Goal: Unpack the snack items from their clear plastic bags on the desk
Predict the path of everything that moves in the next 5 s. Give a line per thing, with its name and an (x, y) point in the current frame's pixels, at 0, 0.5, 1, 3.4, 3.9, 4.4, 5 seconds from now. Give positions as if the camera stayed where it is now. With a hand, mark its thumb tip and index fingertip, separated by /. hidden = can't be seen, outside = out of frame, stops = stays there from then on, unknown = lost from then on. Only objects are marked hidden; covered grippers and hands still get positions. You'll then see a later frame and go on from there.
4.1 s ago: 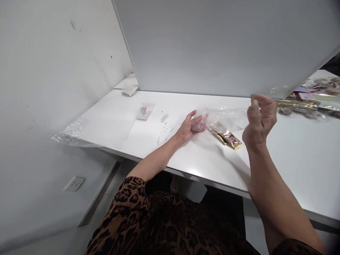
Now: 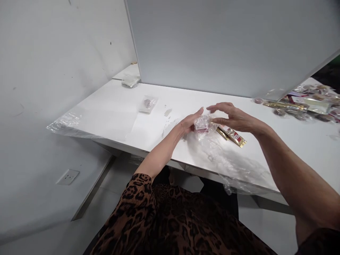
clear plastic bag: (220, 152) (206, 150) (202, 147) hidden (223, 121) (78, 87) (93, 106)
small red and white box: (201, 125) (202, 120) (202, 116) (225, 136) stops
small red and white box: (201, 122) (203, 118) (202, 113) (216, 138) stops
left hand: (203, 103)/(210, 116) (208, 108)/(210, 111) (202, 105)/(203, 107) (213, 106)/(201, 93) (212, 118)/(214, 120) (102, 105)/(88, 101) (117, 114)/(104, 109)
right hand: (209, 119)/(208, 116) (220, 96)/(224, 99) (206, 113)/(212, 119) unknown

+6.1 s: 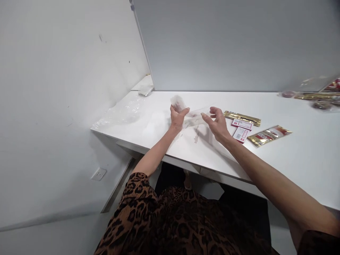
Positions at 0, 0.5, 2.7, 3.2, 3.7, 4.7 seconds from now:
clear plastic bag: (189, 113) (208, 114) (218, 115) (225, 117) (227, 126) (227, 127)
round snack in clear wrapper: (177, 106) (190, 114) (195, 124) (193, 128) (193, 128) hidden
round snack in clear wrapper: hidden (195, 115) (198, 108) (224, 119) (255, 131) (255, 131)
left hand: (188, 108)/(179, 101) (192, 105)/(189, 107) (195, 117)/(193, 111) (196, 122)/(198, 115) unknown

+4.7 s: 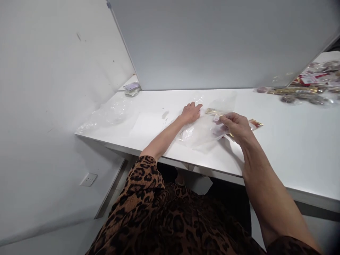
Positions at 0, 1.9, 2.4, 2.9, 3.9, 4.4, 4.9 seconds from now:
clear plastic bag: (210, 124) (170, 113) (103, 100) (113, 119) stops
round snack in clear wrapper: hidden hidden hidden hidden (249, 115) (271, 113) outside
round snack in clear wrapper: (232, 126) (232, 126) (232, 126) (232, 126) (253, 113) (272, 107) outside
left hand: (198, 113)/(201, 107) (140, 115)/(138, 118) (89, 120)/(89, 118) unknown
right hand: (216, 116)/(222, 120) (198, 131)/(200, 136) unknown

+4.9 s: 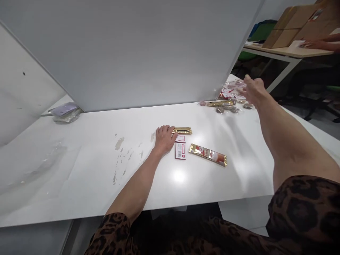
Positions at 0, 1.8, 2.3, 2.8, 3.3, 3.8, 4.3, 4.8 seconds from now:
small red and white box: (180, 151) (180, 151) (181, 151) (189, 160) (196, 168) (166, 147) (189, 160) (233, 93)
small red and white box: (180, 138) (180, 138) (180, 138) (180, 138) (180, 138) (171, 147) (192, 162) (233, 95)
gold foil snack bar: (181, 131) (181, 131) (174, 125) (166, 118) (165, 117) (155, 114) (153, 115) (160, 115)
left hand: (174, 132)/(174, 129) (173, 131)/(172, 127) (172, 130)/(168, 128) (165, 124)/(163, 124) (165, 122)/(162, 123) (157, 118)/(154, 122) (156, 119)/(152, 123) (161, 120)/(157, 123)

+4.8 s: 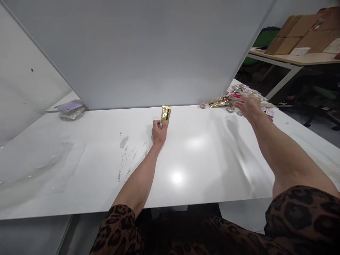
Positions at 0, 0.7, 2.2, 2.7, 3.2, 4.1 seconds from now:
small red and white box: (237, 97) (229, 101) stops
small red and white box: (237, 99) (229, 104) stops
gold foil snack bar: (165, 116) (233, 130) hidden hidden hidden hidden
purple packet in clear bag: (70, 107) (70, 107) (77, 111) (78, 110) (90, 121) (157, 132)
pale silver packet in clear bag: (72, 115) (72, 115) hidden (80, 113) (92, 125) (160, 144)
left hand: (166, 121)/(161, 124) (195, 139)/(190, 140) (81, 114)/(70, 108) (79, 121)/(71, 115) (94, 134)/(91, 126) (164, 143)/(153, 134)
right hand: (229, 90)/(231, 97) (233, 125)/(240, 128) (147, 156)/(150, 153) (148, 159)/(150, 158) (145, 157)/(147, 155) (165, 136)/(168, 134)

